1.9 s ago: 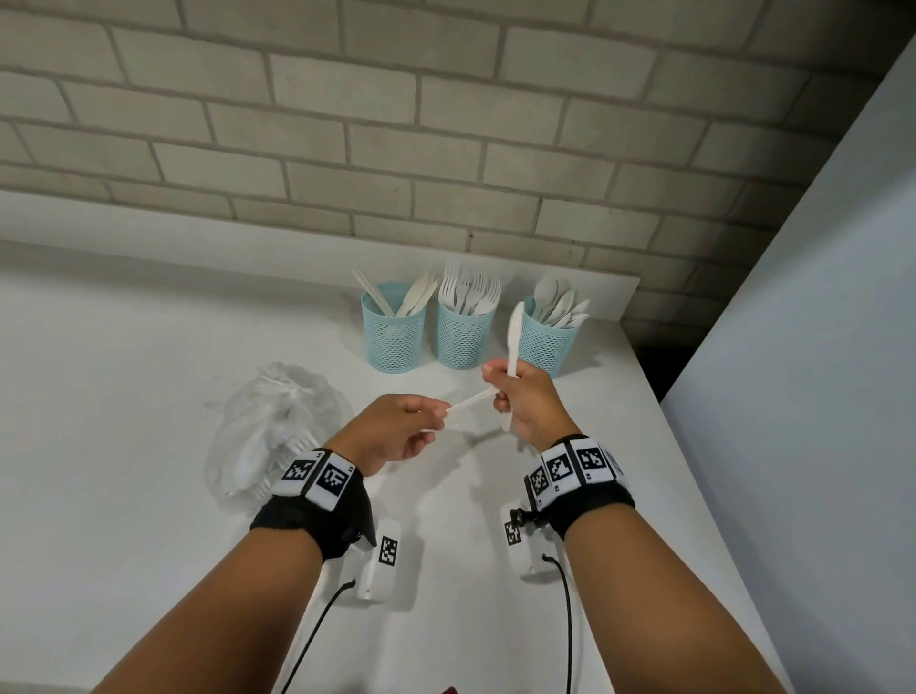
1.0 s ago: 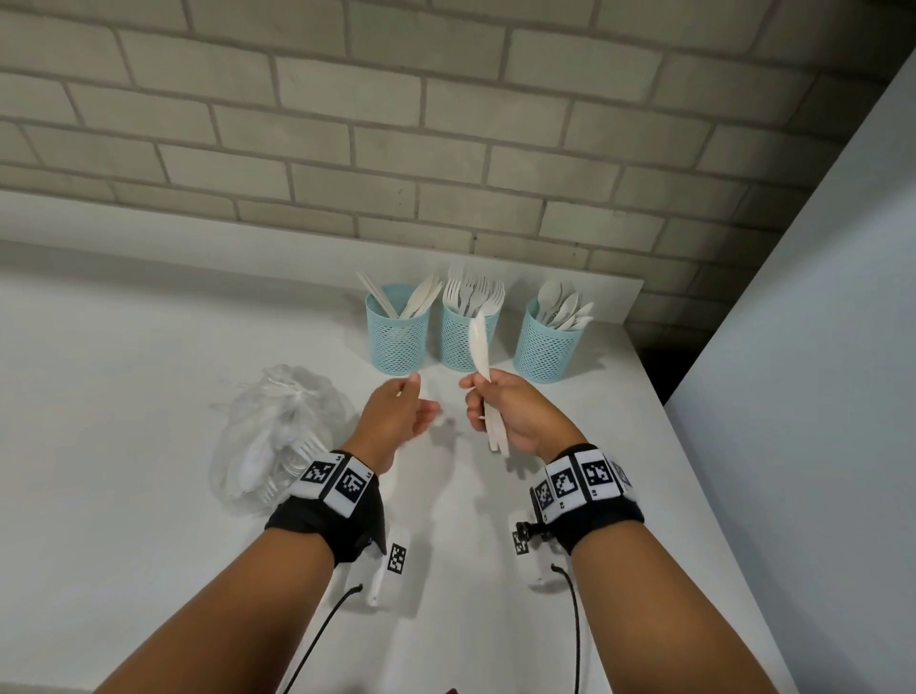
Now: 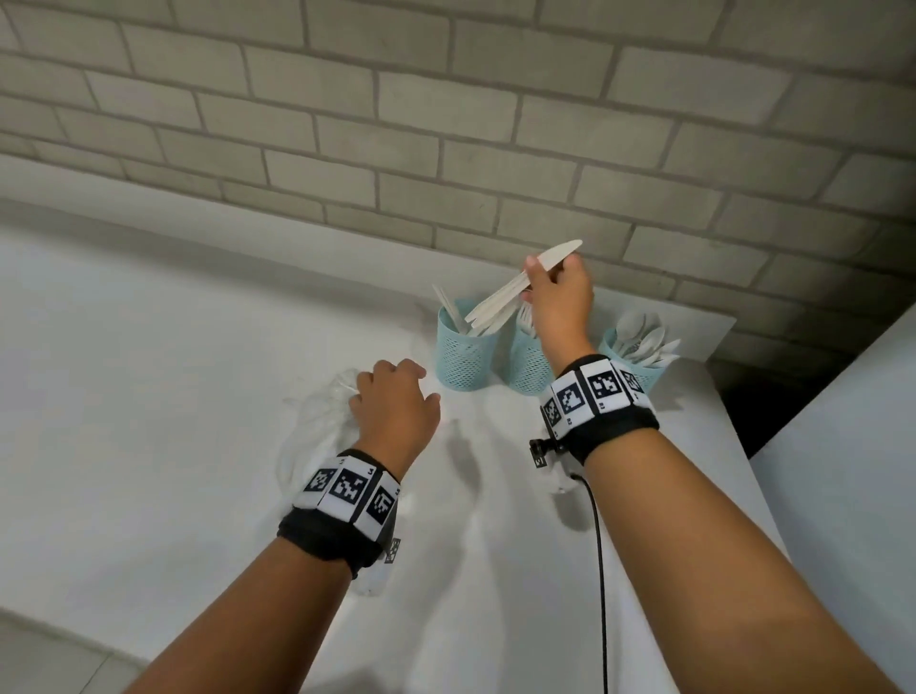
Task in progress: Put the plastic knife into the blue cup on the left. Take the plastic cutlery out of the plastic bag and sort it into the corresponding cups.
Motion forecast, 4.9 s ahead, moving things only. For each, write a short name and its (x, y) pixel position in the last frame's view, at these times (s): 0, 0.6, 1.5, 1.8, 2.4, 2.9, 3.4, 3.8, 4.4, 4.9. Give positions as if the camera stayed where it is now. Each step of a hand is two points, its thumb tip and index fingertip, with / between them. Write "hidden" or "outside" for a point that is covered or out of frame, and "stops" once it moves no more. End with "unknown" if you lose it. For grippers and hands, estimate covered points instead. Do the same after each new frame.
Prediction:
clear plastic bag of cutlery: (318, 429) (356, 429) (469, 416) (557, 467) (582, 481) (582, 474) (564, 478) (569, 470) (567, 456) (577, 463)
left hand: (432, 388)/(416, 363) (383, 421)/(306, 398) (464, 362)/(450, 382) (539, 407)/(522, 419) (562, 450)/(553, 431) (552, 437)/(543, 444) (538, 429)/(531, 432) (552, 428)/(547, 417) (514, 357)/(532, 377) (565, 413)/(539, 412)
right hand: (529, 257)/(535, 263) (482, 307)/(489, 281) (519, 285)/(515, 303) (541, 384)/(558, 399) (563, 407)/(587, 427) (604, 349)/(592, 363) (560, 445)/(574, 444) (566, 425)/(571, 423) (578, 385)/(578, 369) (641, 341)/(613, 344)

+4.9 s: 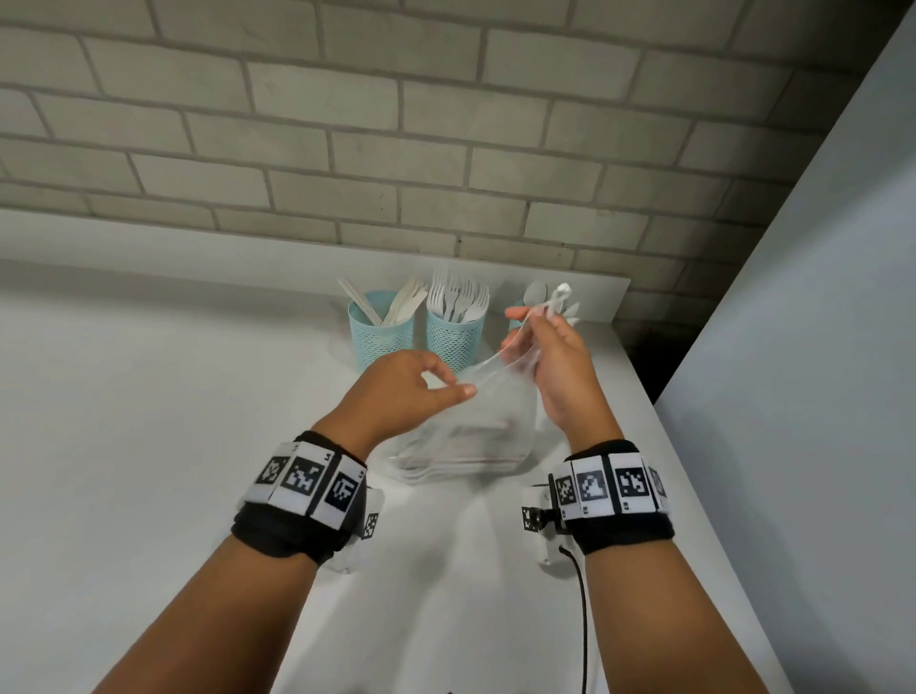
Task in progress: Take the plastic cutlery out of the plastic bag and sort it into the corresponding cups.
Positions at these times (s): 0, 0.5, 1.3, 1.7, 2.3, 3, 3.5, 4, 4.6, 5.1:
clear plastic bag of cutlery: (469, 426) (464, 437) (452, 444) (455, 433) (451, 445) (453, 439) (464, 453) (460, 434) (459, 442) (461, 443)
left hand: (473, 385)/(451, 389) (454, 387)/(444, 400) (431, 395)/(420, 373) (405, 391)/(409, 400) (420, 406)/(411, 388) (379, 419)/(384, 391) (421, 424)/(424, 429) (392, 430)/(408, 394) (427, 418)/(419, 404) (419, 442)/(426, 393)
right hand: (533, 308)/(507, 314) (469, 358)/(495, 358) (479, 390)/(481, 392) (516, 399)/(509, 390) (467, 363)/(490, 392) (517, 407)/(515, 395) (500, 395)/(520, 408) (513, 398)/(511, 384) (487, 371)/(467, 373) (446, 458)/(444, 419)

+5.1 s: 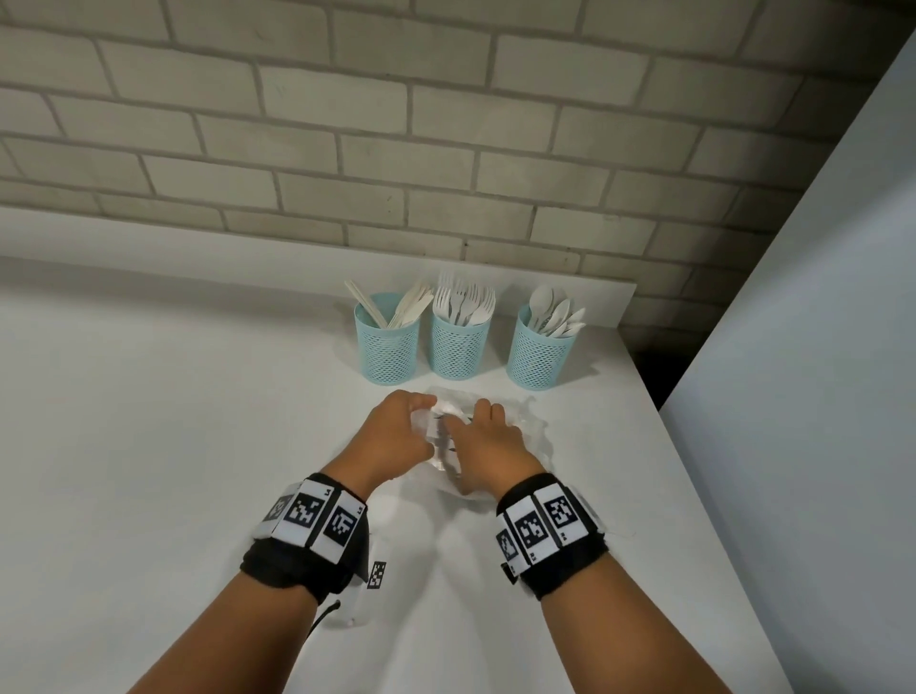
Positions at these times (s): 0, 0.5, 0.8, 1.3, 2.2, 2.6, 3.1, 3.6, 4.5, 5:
clear plastic bag of cutlery: (465, 446) (490, 431) (477, 429) (464, 442) (460, 433) stops
bunch of white plastic forks: hidden hidden hidden (470, 374) (458, 381) (442, 380) (441, 381) (433, 393) (460, 324) (478, 290)
white plastic spoon: hidden hidden hidden (444, 389) (454, 336) (428, 343) (433, 338) (422, 343) (417, 330) (412, 318)
white plastic knives: hidden hidden hidden hidden hidden hidden hidden hidden (404, 419) (418, 380)
left hand: (423, 445)/(431, 396) (441, 441)/(445, 401) (421, 440)/(427, 394) (419, 420)/(416, 377) (475, 368)/(484, 387) (442, 355)/(464, 375) (444, 349)/(465, 380) (440, 361)/(457, 376) (436, 368)/(449, 370) (427, 360)/(441, 353)
right hand: (450, 462)/(448, 422) (444, 447)/(448, 401) (442, 427)/(447, 402) (461, 401)/(454, 372) (445, 331)/(428, 349) (474, 322)/(449, 325) (453, 334)/(449, 328) (445, 339)/(445, 322) (477, 281)/(475, 282) (502, 249)/(496, 254)

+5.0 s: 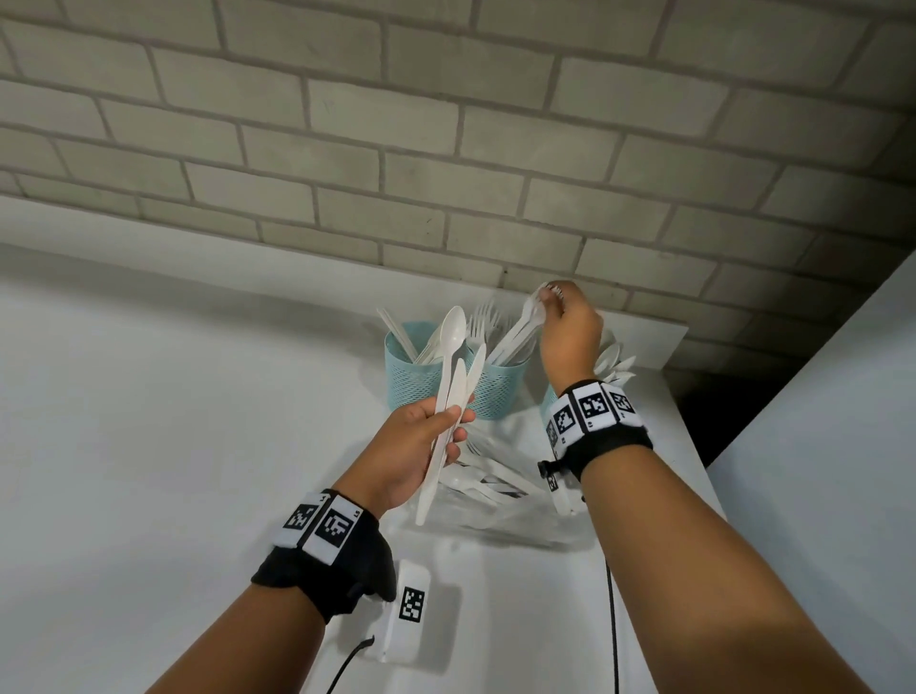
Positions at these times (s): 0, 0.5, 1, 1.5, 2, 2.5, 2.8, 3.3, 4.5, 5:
clear plastic bag of cutlery: (501, 494) (501, 494) (501, 494) (501, 494) (501, 494) (510, 494) (508, 493) (510, 492) (493, 516) (494, 516)
white plastic spoon: (448, 361) (436, 373) (429, 384) (397, 377) (411, 376) (585, 335) (610, 352) hidden hidden hidden
white plastic knives: (449, 429) (448, 423) (448, 411) (465, 304) hidden hidden hidden hidden hidden hidden
left hand: (460, 408)/(476, 401) (456, 403)/(467, 405) (446, 403)/(457, 412) (395, 385)/(422, 396) (399, 381)/(433, 398) (466, 409)/(462, 409) (458, 454)/(475, 457) (450, 464)/(461, 417) (466, 472)/(477, 422) (450, 466)/(472, 420)
right hand: (551, 288)/(542, 292) (485, 303)/(492, 299) (454, 374)/(458, 350) (479, 275)/(486, 272) (433, 305)/(448, 294) (621, 291)/(615, 295) (648, 308)/(639, 307) (528, 361)/(503, 366) (491, 489)/(500, 493) (479, 487)/(485, 472)

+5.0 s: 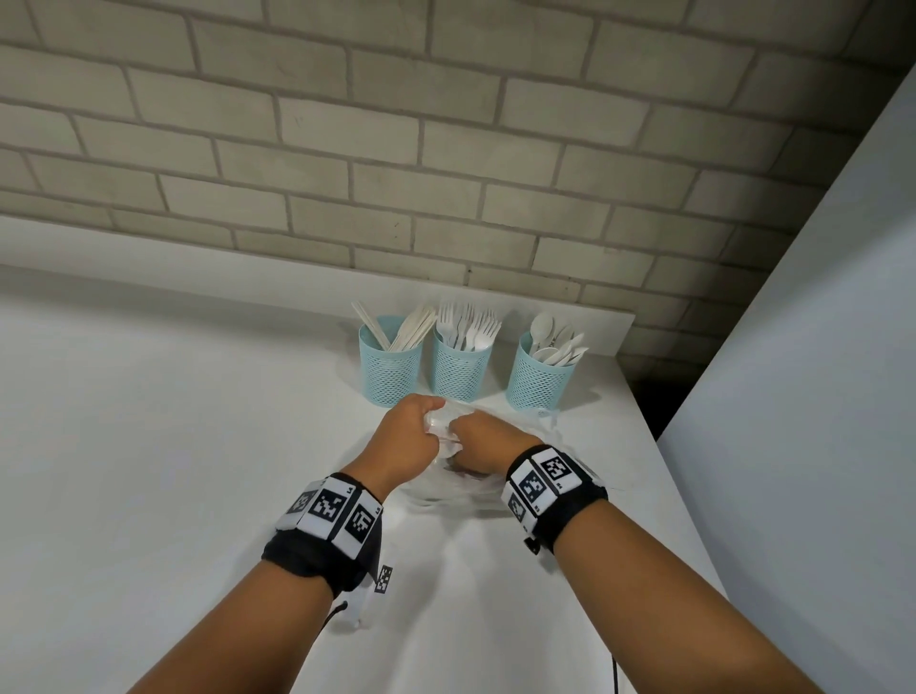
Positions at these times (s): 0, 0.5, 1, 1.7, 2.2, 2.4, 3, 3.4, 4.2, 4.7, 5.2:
bunch of white plastic forks: hidden (446, 426) (496, 370) (465, 402) (449, 400) (450, 402) (456, 404) (467, 396) (468, 377) (497, 301) hidden
white plastic spoon: hidden hidden (490, 344) (465, 371) (450, 372) (452, 373) (450, 370) (440, 368) (429, 360) (417, 339) (427, 337)
white plastic knives: hidden hidden (465, 376) (438, 419) (428, 417) (424, 425) (419, 448) (416, 464) (423, 432) (412, 399) (418, 403)
left hand: (422, 437)/(441, 396) (410, 426)/(426, 388) (466, 390)/(469, 375) (475, 403)/(481, 409) (458, 387)/(461, 385) (444, 377)/(464, 388) (445, 380)/(458, 395) (460, 386)/(463, 392) (442, 372)/(448, 388) (429, 354)/(434, 368) (439, 350)/(447, 348)
right hand: (450, 458)/(456, 447) (457, 448)/(468, 436) (456, 354)/(449, 346) (439, 364)/(426, 372) (464, 354)/(466, 328) (460, 360)/(471, 347) (484, 343)/(489, 350) (479, 348)/(471, 350) (490, 332)/(478, 335) (520, 272)/(521, 267) (477, 296)/(469, 282)

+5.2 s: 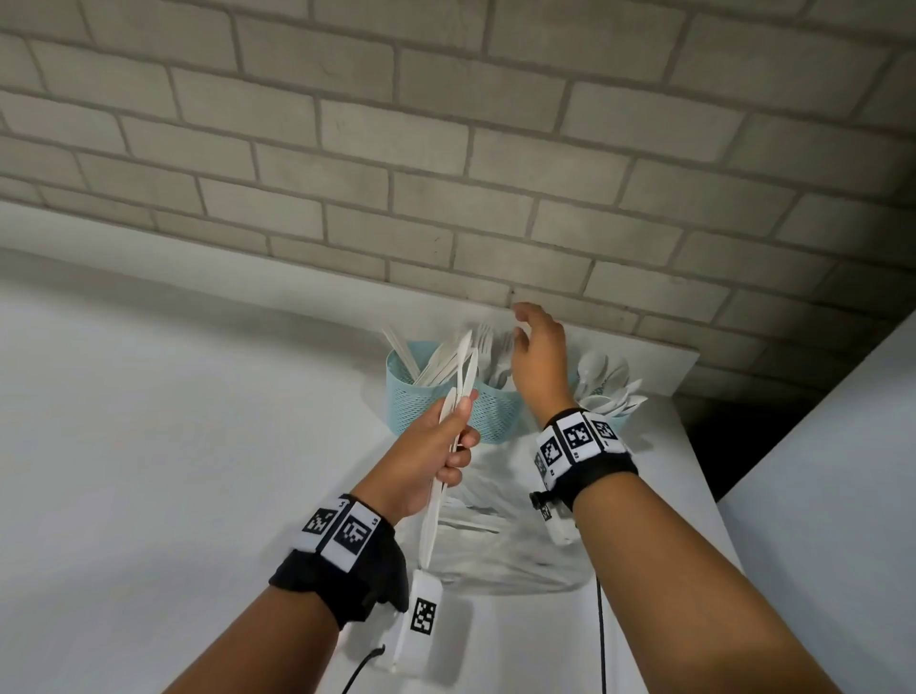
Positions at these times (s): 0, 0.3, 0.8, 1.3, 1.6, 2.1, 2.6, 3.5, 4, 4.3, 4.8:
white plastic spoon: (461, 379) (465, 384) (498, 393) (524, 407) (644, 344) hidden hidden hidden hidden hidden hidden
white plastic knives: (445, 455) (447, 459) (457, 481) (445, 488) (454, 466) (459, 460) (455, 464) (455, 463) (447, 457) (457, 416) (433, 410)
left hand: (473, 396)/(483, 391) (467, 402)/(489, 399) (501, 441)/(515, 434) (477, 452)/(495, 453) (472, 430)/(488, 429) (476, 434)/(489, 430) (466, 432)/(479, 433) (461, 440)/(483, 438) (464, 424)/(489, 450) (430, 410)/(459, 455) (423, 400)/(432, 418)
right hand: (521, 328)/(512, 311) (518, 324)/(510, 307) (502, 360)/(501, 358) (550, 375)/(554, 347) (700, 323)/(705, 304) (593, 338)/(594, 327) (488, 378)/(483, 370) (493, 392)/(491, 380) (451, 399)/(457, 387) (468, 368)/(480, 341) (438, 381)/(453, 344)

